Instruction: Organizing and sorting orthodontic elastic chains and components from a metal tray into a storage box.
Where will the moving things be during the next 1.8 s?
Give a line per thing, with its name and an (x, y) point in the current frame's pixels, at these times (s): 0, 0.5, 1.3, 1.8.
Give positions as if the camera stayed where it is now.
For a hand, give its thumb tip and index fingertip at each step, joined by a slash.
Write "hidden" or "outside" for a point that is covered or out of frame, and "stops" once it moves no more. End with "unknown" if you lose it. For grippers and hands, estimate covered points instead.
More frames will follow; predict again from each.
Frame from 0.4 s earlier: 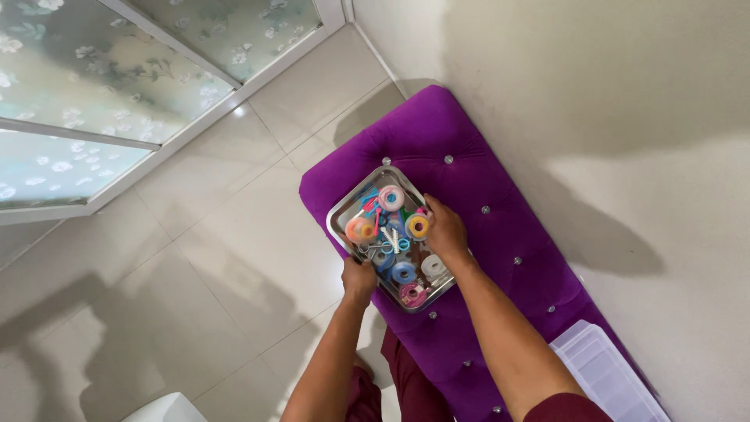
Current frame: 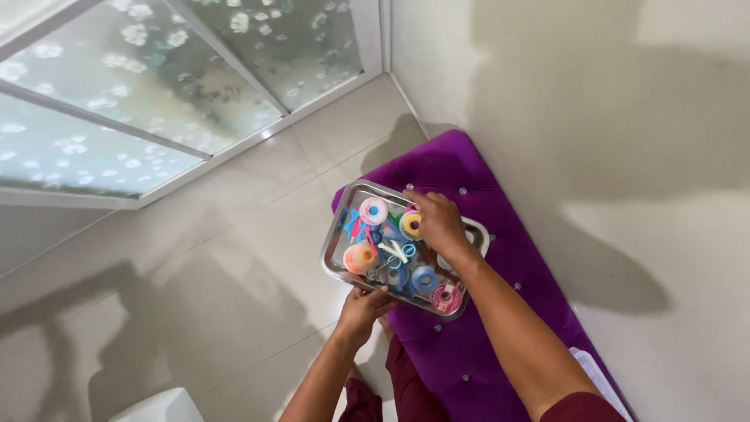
metal tray of colorful elastic chains: (403, 250) (268, 413) outside outside
left hand: (381, 289)/(384, 286) outside outside outside
right hand: (421, 209)/(410, 192) (239, 359)/(200, 348) outside outside

